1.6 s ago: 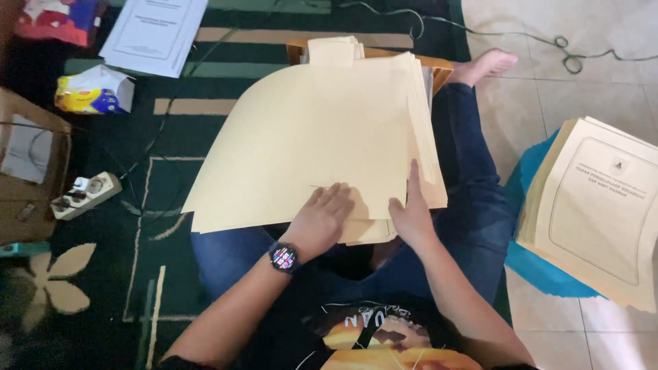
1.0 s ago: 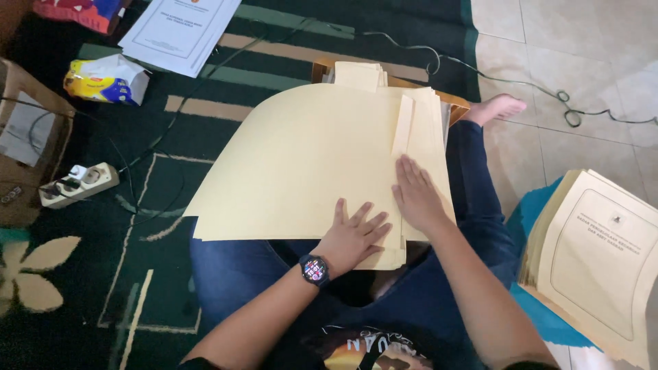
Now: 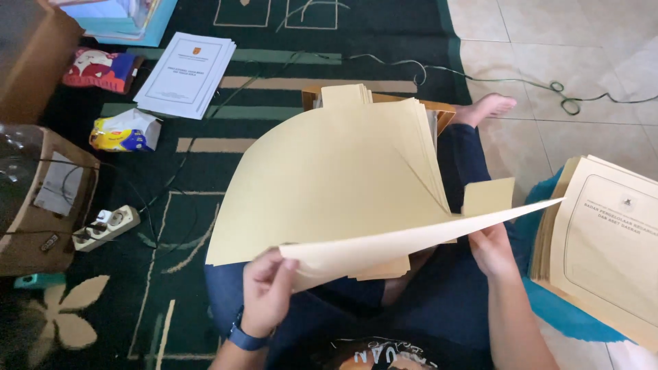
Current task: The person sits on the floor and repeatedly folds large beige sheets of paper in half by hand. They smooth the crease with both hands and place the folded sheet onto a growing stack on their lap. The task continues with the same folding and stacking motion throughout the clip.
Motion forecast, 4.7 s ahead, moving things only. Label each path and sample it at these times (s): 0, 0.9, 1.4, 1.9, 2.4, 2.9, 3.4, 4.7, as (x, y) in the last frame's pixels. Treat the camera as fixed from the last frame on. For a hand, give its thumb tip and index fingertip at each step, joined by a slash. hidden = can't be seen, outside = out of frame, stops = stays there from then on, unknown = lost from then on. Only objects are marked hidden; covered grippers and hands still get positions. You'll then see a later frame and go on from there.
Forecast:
beige folder sheet: (396, 245) (338, 200) (339, 203) (324, 202) (355, 190) (532, 212) (647, 236) (560, 232)
beige folder sheet: (329, 175) (329, 175) (329, 175) (329, 175) (329, 175) (329, 175) (329, 175) (340, 165)
left hand: (293, 263)/(301, 261) (322, 191)/(315, 167) (320, 193)/(305, 168) (320, 269)/(329, 217) (324, 255)/(323, 230) (408, 249)/(412, 242) (557, 260)/(553, 238) (347, 266)/(348, 223)
right hand: (470, 228)/(474, 205) (329, 201)/(325, 177) (390, 191)/(400, 169) (353, 169)/(366, 145) (393, 171)/(398, 144) (510, 274)/(518, 244) outside (403, 249)/(398, 227)

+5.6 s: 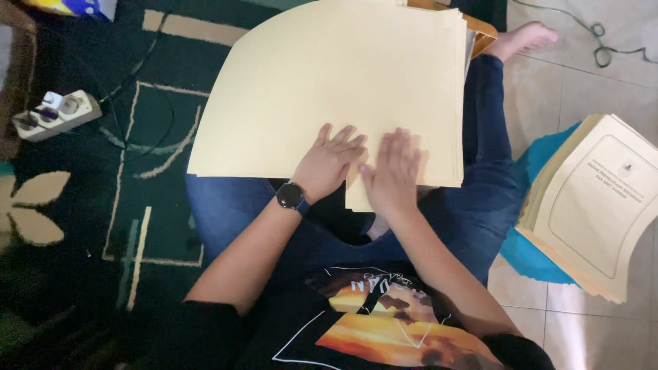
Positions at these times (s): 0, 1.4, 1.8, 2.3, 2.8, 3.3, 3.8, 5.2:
beige folder sheet: (334, 92) (337, 102) (326, 97) (317, 96) (312, 101) (335, 110) (401, 165) (356, 126)
left hand: (348, 164)/(363, 150) (355, 185)/(360, 167) (375, 170)/(378, 154) (405, 173)/(402, 131) (408, 185)/(401, 130) (396, 180)/(423, 168) (320, 169)/(323, 170) (340, 116)/(334, 80)
right hand: (363, 165)/(386, 137) (437, 169)/(446, 142) (416, 161)/(410, 160) (415, 144)/(413, 116) (406, 43)/(414, 20) (502, 159)/(497, 137) (482, 157)/(491, 138) (400, 88)/(411, 61)

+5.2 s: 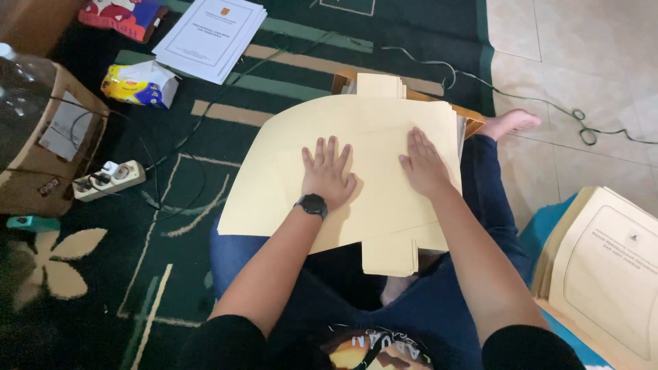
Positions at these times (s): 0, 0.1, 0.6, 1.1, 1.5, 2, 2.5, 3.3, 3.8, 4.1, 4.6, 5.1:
beige folder sheet: (365, 185) (366, 185) (367, 184) (565, 220) (634, 234) (593, 273) (617, 264) (589, 269) stops
beige folder sheet: (278, 154) (278, 154) (278, 154) (278, 154) (278, 154) (278, 154) (278, 154) (349, 159) (354, 154) (356, 159) (367, 176) (377, 174)
left hand: (352, 175)/(347, 147) (351, 174)/(346, 147) (330, 239)/(359, 224) (495, 248)/(501, 243) (591, 240)/(591, 229) (582, 306)/(561, 262) (568, 302)/(550, 295) (368, 263)/(377, 206) (375, 253)/(388, 199) (366, 254)/(382, 200) (372, 268)/(377, 219) (387, 265)/(389, 218)
right hand: (402, 155)/(411, 135) (409, 179)/(418, 157) (469, 200)/(459, 179) (556, 290)/(565, 272) outside outside (646, 342)/(651, 337) (386, 266)/(381, 219) (405, 256)/(396, 209) (389, 257)/(388, 213) (389, 273)/(393, 233) (410, 257)/(407, 233)

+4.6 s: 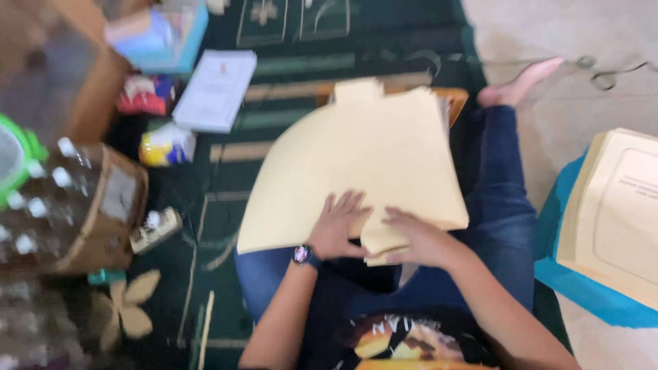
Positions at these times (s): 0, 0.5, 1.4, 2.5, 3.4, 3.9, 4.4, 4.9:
beige folder sheet: (355, 170) (361, 162) (360, 160) stops
left hand: (370, 259)/(370, 210) (382, 255)/(381, 207) (379, 259)/(378, 204) (377, 255)/(377, 200) (377, 250)/(379, 200) (383, 236)/(372, 193) (371, 208)/(378, 187) (389, 233)/(389, 199)
right hand: (386, 261)/(387, 221) (404, 243)/(400, 219) (396, 246)/(391, 213) (390, 255)/(391, 213) (393, 250)/(392, 213) (411, 213)/(428, 186) (388, 248)/(400, 213) (415, 234)/(417, 209)

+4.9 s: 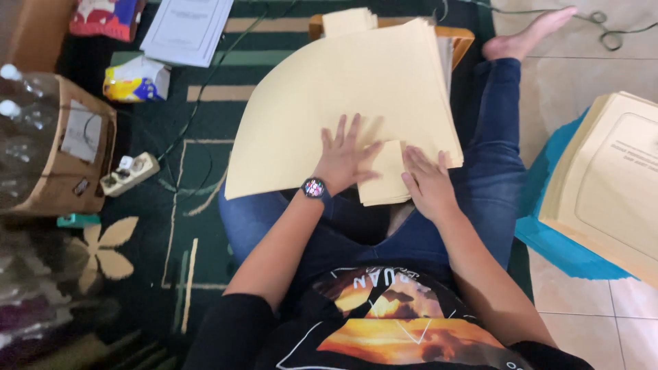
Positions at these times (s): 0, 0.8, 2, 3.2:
beige folder sheet: (344, 108) (347, 114) (315, 108) (363, 116)
left hand: (378, 174)/(379, 142) (368, 182)/(382, 158) (370, 166)/(393, 149) (261, 118)/(265, 110)
right hand: (403, 176)/(405, 152) (445, 150)/(439, 135) (384, 71)/(392, 51) (453, 103)/(451, 93)

